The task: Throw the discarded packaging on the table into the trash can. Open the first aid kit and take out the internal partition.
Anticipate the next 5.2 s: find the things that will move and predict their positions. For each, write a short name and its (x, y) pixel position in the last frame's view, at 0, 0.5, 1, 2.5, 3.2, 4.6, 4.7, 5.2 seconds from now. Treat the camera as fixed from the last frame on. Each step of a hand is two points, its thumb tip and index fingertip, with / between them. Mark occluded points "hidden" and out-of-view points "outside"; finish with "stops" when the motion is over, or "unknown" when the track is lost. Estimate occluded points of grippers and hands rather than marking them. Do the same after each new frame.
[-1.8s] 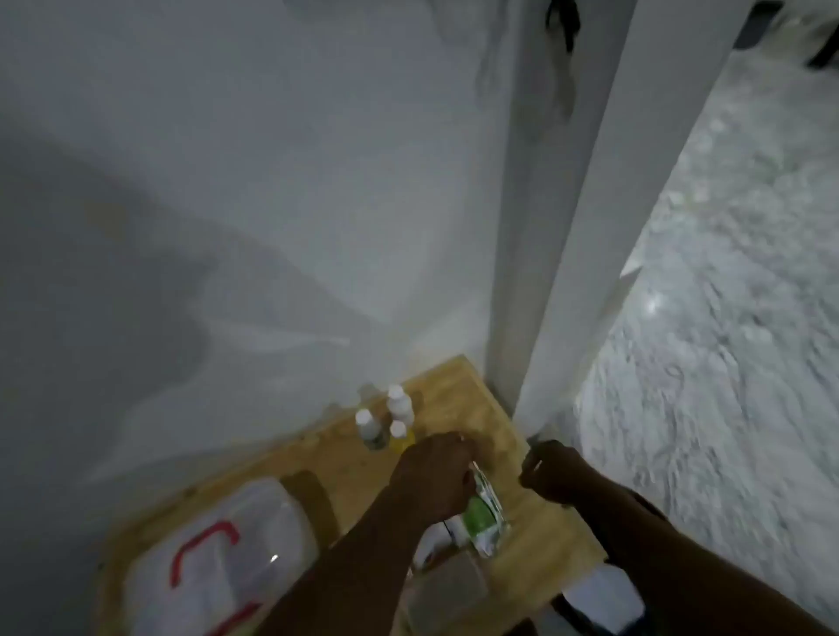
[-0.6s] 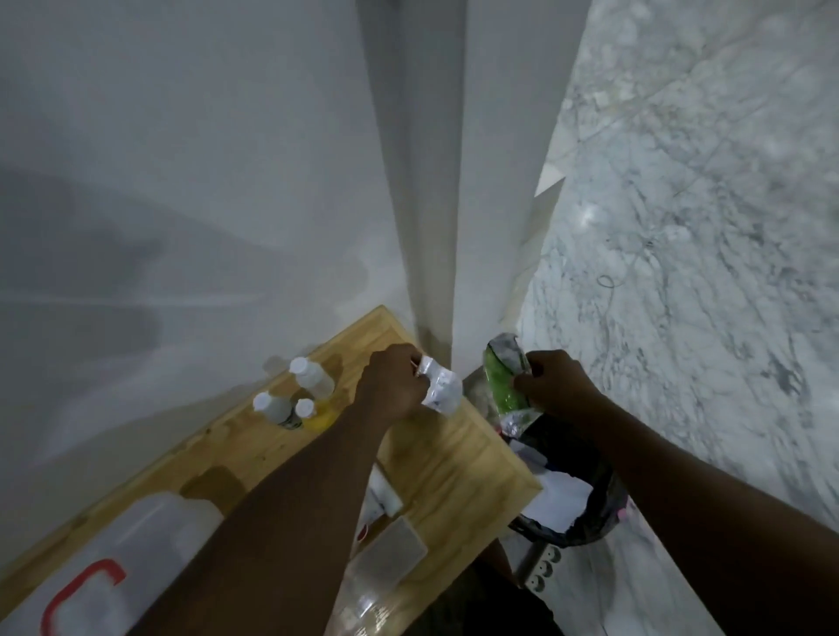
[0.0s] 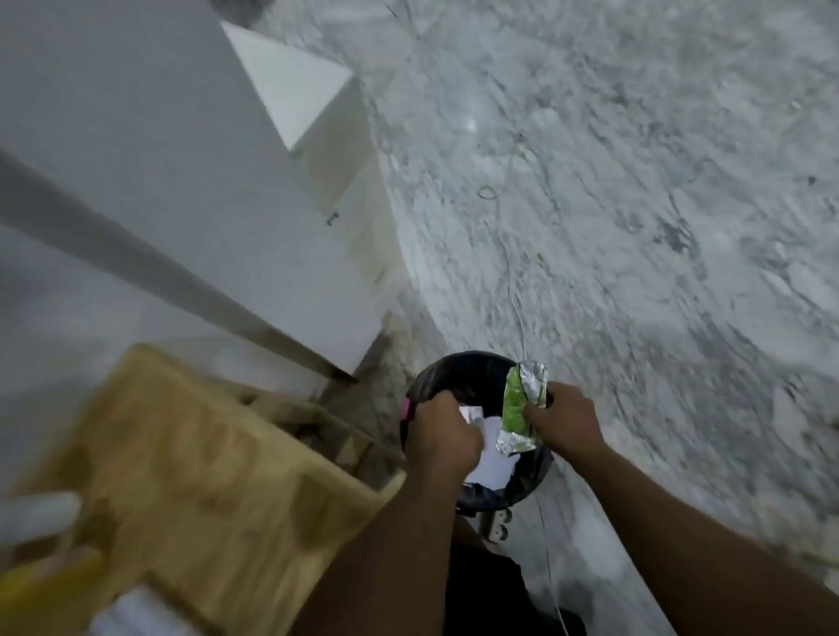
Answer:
green and silver foil wrapper: (520, 408) (496, 430) hidden hidden hidden hidden hidden hidden
left hand: (473, 423)/(464, 419) (466, 426)/(457, 420) (444, 372)/(424, 367) outside outside outside outside outside
right hand: (530, 410)/(540, 420) (504, 438)/(500, 435) (482, 376)/(475, 373) outside outside outside outside outside

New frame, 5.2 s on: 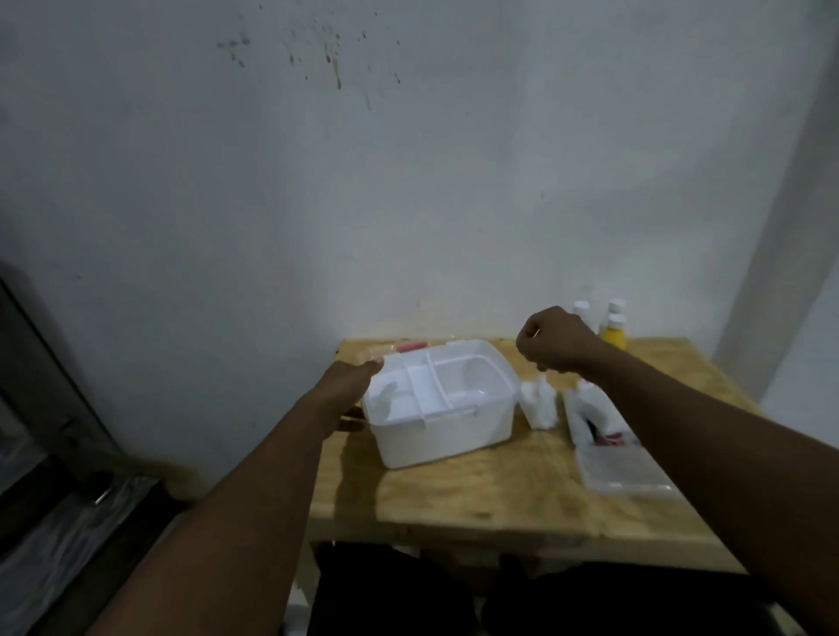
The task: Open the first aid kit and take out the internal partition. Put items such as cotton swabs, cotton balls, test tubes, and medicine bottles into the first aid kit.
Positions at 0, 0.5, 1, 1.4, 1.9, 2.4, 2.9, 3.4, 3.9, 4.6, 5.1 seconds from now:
white first aid box with clear lid: (439, 404) (444, 408) (439, 400) (433, 398) (435, 398) (433, 397) (446, 394) (454, 395) stops
translucent plastic partition tray: (624, 469) (627, 465) (502, 331) (465, 396) (467, 396) hidden hidden hidden hidden hidden hidden
left hand: (381, 358)/(375, 380) (367, 395)/(364, 371) (362, 370)/(364, 377) (373, 367)/(365, 377) (375, 370)/(367, 379) (374, 372)/(366, 380) (378, 364)/(374, 376) stops
right hand: (530, 342)/(528, 355) (599, 483)/(605, 442) (476, 319)/(510, 292) (447, 388)/(460, 365) (451, 363)/(469, 373) (432, 323)/(418, 379) (545, 337)/(548, 351) (576, 405)/(580, 403) (564, 433)/(565, 411) (582, 395)/(579, 394) (547, 406)/(545, 390)

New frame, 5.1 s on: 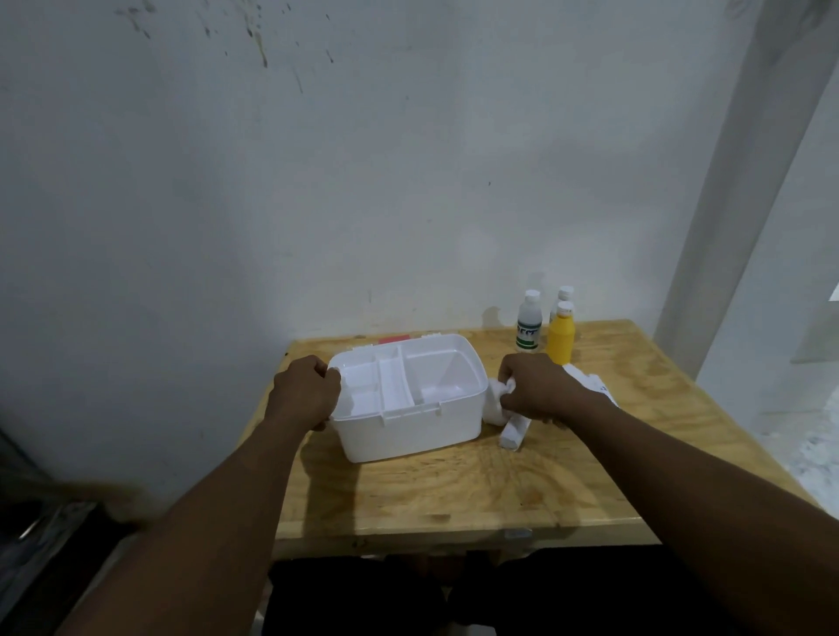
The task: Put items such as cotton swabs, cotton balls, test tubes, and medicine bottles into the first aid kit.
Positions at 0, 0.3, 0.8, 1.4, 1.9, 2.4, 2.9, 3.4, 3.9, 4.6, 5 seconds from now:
small white printed packet: (535, 375) (535, 375) (535, 375) (535, 375) (535, 375) (521, 344) (506, 313) (401, 388) (394, 392) stops
red and white tape roll: (567, 420) (567, 420) (567, 420) (567, 420) (567, 420) (567, 420) (567, 420) (567, 420) (575, 426) (587, 434) (602, 425)
left hand: (334, 367)/(330, 376) (342, 366)/(330, 370) (336, 373)/(333, 375) (337, 373)/(329, 373) (337, 374)/(327, 372) (339, 375)/(333, 377) (339, 375)/(333, 378) (339, 374)/(330, 374) (345, 346)/(331, 335) (562, 399)/(549, 389) (555, 400)/(539, 393)
right hand: (504, 401)/(501, 384) (522, 375)/(516, 362) (530, 369)/(515, 351) (554, 395)/(571, 381) (559, 403)/(563, 397) (523, 377)/(523, 372) (484, 318)/(504, 305) (373, 393)/(384, 381) (457, 350)/(455, 343) (579, 432)/(588, 436) (591, 426)/(607, 435)

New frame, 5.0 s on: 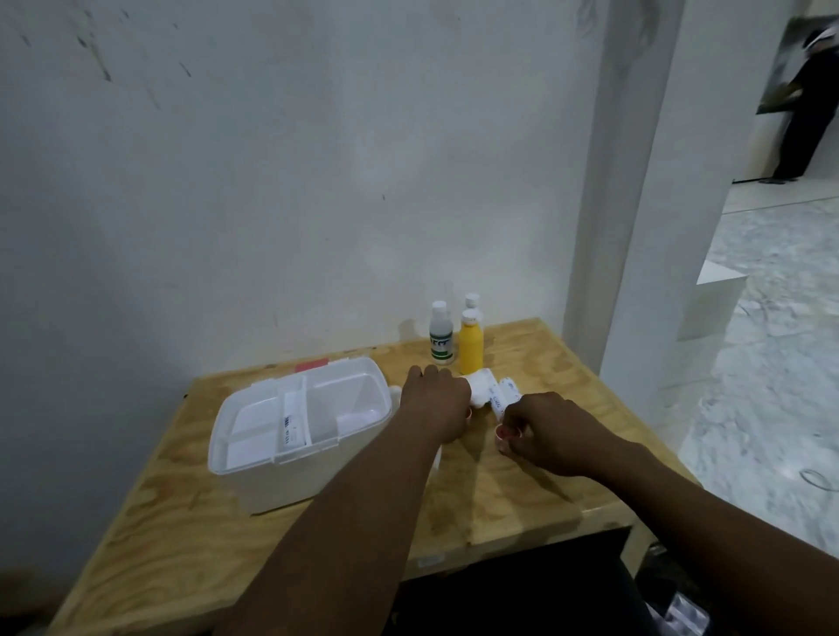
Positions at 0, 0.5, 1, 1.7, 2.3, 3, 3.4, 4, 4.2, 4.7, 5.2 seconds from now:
red and white tape roll: (467, 414) (302, 331) (282, 373) (285, 386) (293, 393) (277, 396) stops
red and white tape roll: (503, 434) (368, 336) (282, 410) (286, 411) (293, 411) (277, 415) stops
white cotton wad: (389, 417) (389, 417) (389, 417) (389, 417) (389, 417) (389, 417) (393, 415) (396, 399) (397, 369) (399, 380) (402, 392)
white cotton wad: (481, 386) (481, 386) (481, 386) (481, 386) (481, 386) (459, 398) (444, 372) (440, 380) (454, 357) (451, 350) (447, 389)
left hand: (467, 411)/(452, 405) (315, 332)/(308, 337) (289, 378)/(284, 374) (289, 388)/(289, 378) (287, 394)/(298, 387) (412, 398)/(407, 371) (399, 405)/(393, 380) (400, 389)/(401, 373) (398, 363)/(402, 349) (405, 373)/(407, 340) (411, 380)/(416, 340)
right hand: (497, 435)/(513, 440) (363, 343)/(370, 341) (281, 404)/(277, 401) (298, 417)/(279, 407) (309, 407)/(298, 397) (464, 394)/(470, 379) (455, 366)/(461, 361) (452, 376)/(449, 365) (464, 358)/(456, 352) (460, 344)/(453, 347) (462, 382)/(468, 379)

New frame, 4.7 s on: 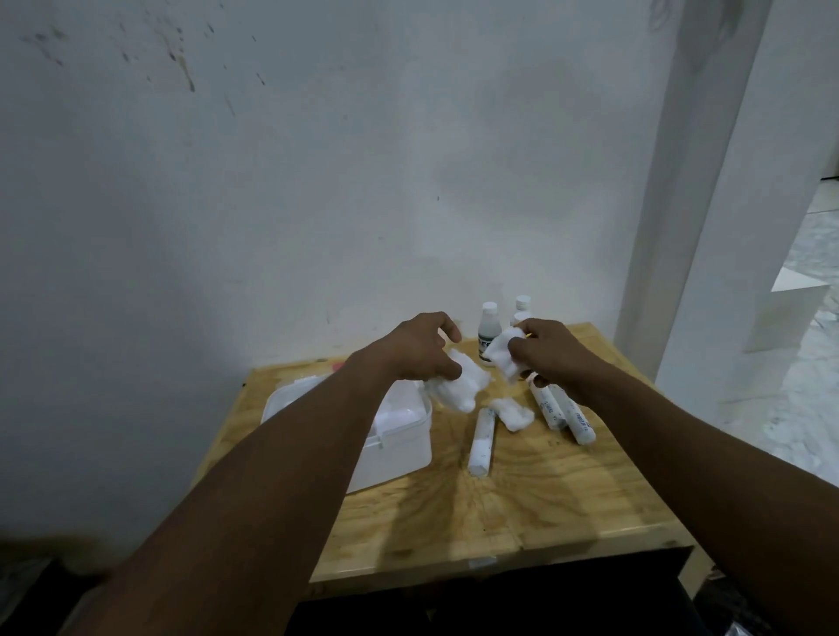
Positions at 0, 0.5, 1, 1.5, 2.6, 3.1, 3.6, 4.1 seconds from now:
white cotton wad: (459, 380) (460, 392) (444, 360) (285, 373) (293, 398) stops
white cotton wad: (506, 353) (501, 392) (512, 388) (330, 381) (287, 437) stops
white cotton wad: hidden hidden hidden hidden (491, 400) (504, 397) (513, 395) (529, 352)
left hand: (458, 373)/(460, 341) (464, 381)/(469, 341) (434, 347)/(441, 337) (285, 357)/(279, 349) (291, 396)/(283, 385) (310, 363)/(304, 355) (498, 398)/(490, 386) (503, 404)/(493, 393)
right hand: (515, 347)/(507, 350) (516, 385)/(523, 382) (536, 380)/(541, 383) (349, 381)/(345, 367) (308, 415)/(293, 411) (371, 367)/(357, 366) (529, 402)/(518, 390) (549, 353)/(540, 355)

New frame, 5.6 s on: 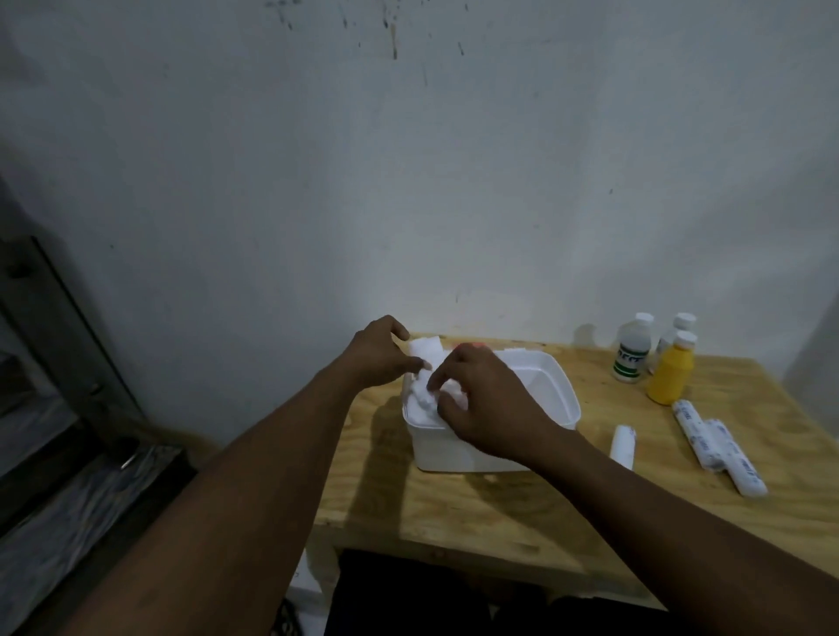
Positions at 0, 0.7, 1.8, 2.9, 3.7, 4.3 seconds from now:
white cotton wad: (429, 393) (421, 401) (460, 397) (460, 397) (460, 397) hidden
white cotton pad: (426, 354) (428, 368) (457, 361) (457, 361) hidden hidden
white wrapped bandage roll: (623, 447) (623, 447) (623, 447) hidden (543, 339) (531, 404)
white wrapped bandage roll: (697, 435) (697, 435) (697, 435) (700, 425) (660, 370) (562, 402)
left hand: (428, 367)/(408, 342) (431, 367)/(423, 347) (452, 336)/(475, 336) (643, 437)/(639, 429) (554, 324)/(537, 307) (540, 412)/(529, 391)
right hand: (438, 394)/(430, 388) (436, 406)/(419, 401) (540, 352)/(518, 354) (684, 447)/(693, 438) (663, 362)/(668, 356) (551, 407)/(552, 386)

